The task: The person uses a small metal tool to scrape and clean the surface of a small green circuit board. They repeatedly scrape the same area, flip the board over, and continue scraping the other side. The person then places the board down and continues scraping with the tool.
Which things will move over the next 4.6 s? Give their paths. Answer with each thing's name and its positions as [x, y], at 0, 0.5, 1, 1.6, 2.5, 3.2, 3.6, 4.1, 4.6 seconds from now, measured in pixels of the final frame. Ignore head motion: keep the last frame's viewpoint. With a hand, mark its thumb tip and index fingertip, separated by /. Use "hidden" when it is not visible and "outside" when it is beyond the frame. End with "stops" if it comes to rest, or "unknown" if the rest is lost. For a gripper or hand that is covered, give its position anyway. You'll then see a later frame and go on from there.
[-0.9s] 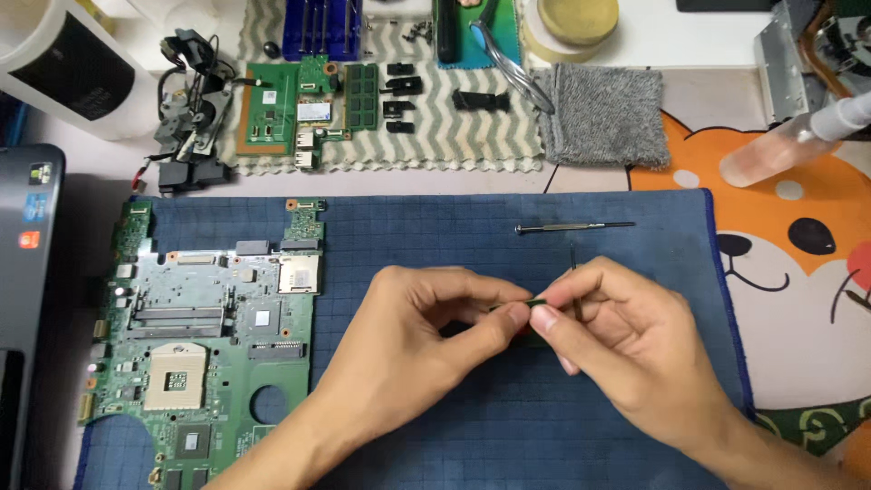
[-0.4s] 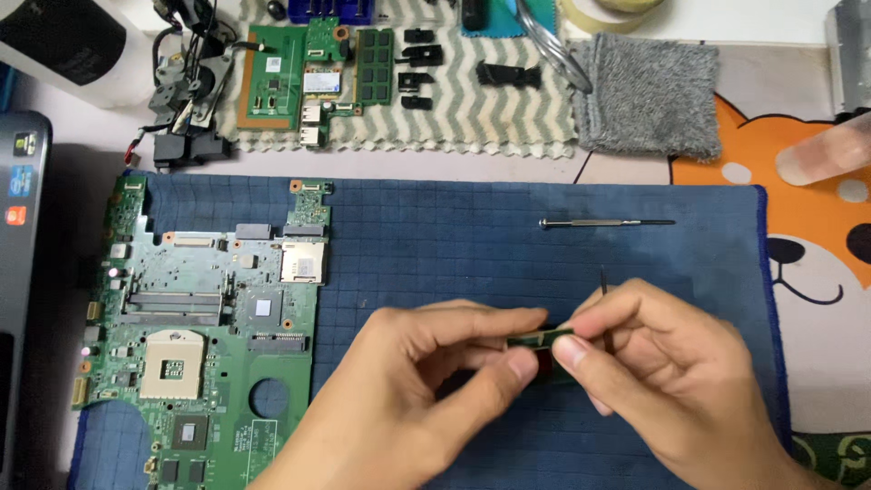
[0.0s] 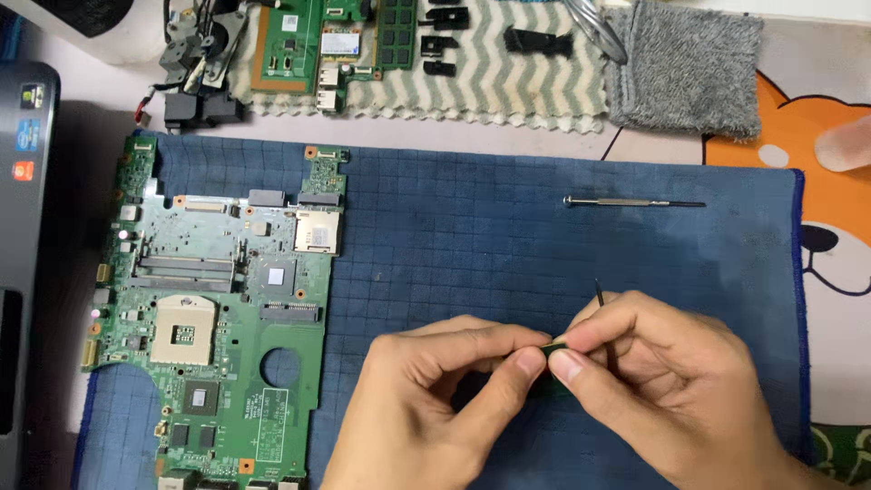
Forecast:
small green CPU circuit board: [551, 357] [541, 363] [552, 389] [535, 391] [542, 385] [542, 382] [536, 363] [542, 376] [538, 384]
thin dark metal scraping tool: [602, 305] [609, 307] [601, 339] [583, 325] [595, 320] [594, 313] [604, 311] [600, 312] [596, 316]
left hand: [539, 358]/[558, 348] [548, 400]/[548, 339] [556, 419]/[546, 399] [522, 388]/[543, 380] [535, 389]/[542, 371] [524, 389]/[544, 353] [552, 404]/[535, 348] [525, 376]/[532, 345] [516, 387]/[527, 347]
right hand: [563, 364]/[571, 366] [568, 361]/[572, 364] [566, 398]/[567, 392] [555, 384]/[557, 380] [562, 378]/[564, 376] [561, 368]/[567, 369] [570, 365]/[573, 367] [564, 365]/[568, 364] [560, 374]/[566, 372]

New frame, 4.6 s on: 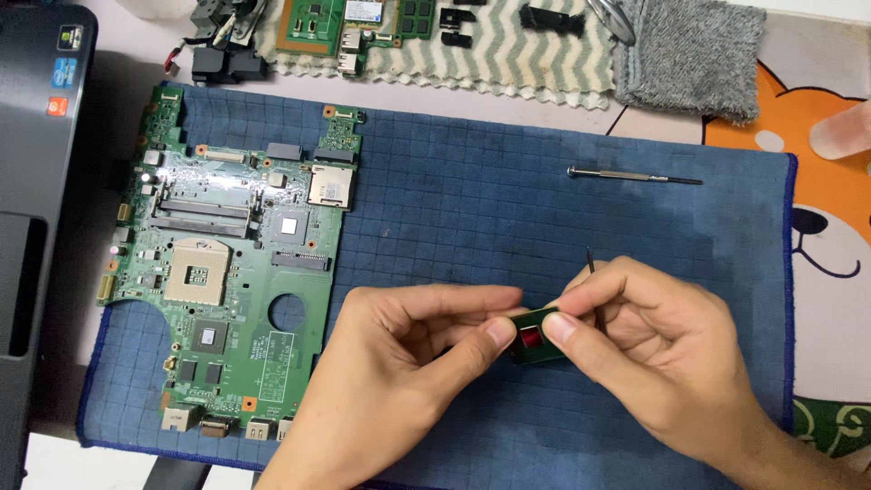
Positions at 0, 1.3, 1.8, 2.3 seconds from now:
small green CPU circuit board: [535, 336] [556, 321] [573, 310] [574, 311]
thin dark metal scraping tool: [593, 275] [610, 257] [629, 246] [631, 248]
left hand: [514, 334]/[527, 301] [535, 316]/[547, 295] [548, 358]/[543, 282] [496, 312]/[527, 249]
right hand: [556, 330]/[562, 327] [568, 305]/[567, 311] [593, 288]/[602, 300] [595, 286]/[601, 302]

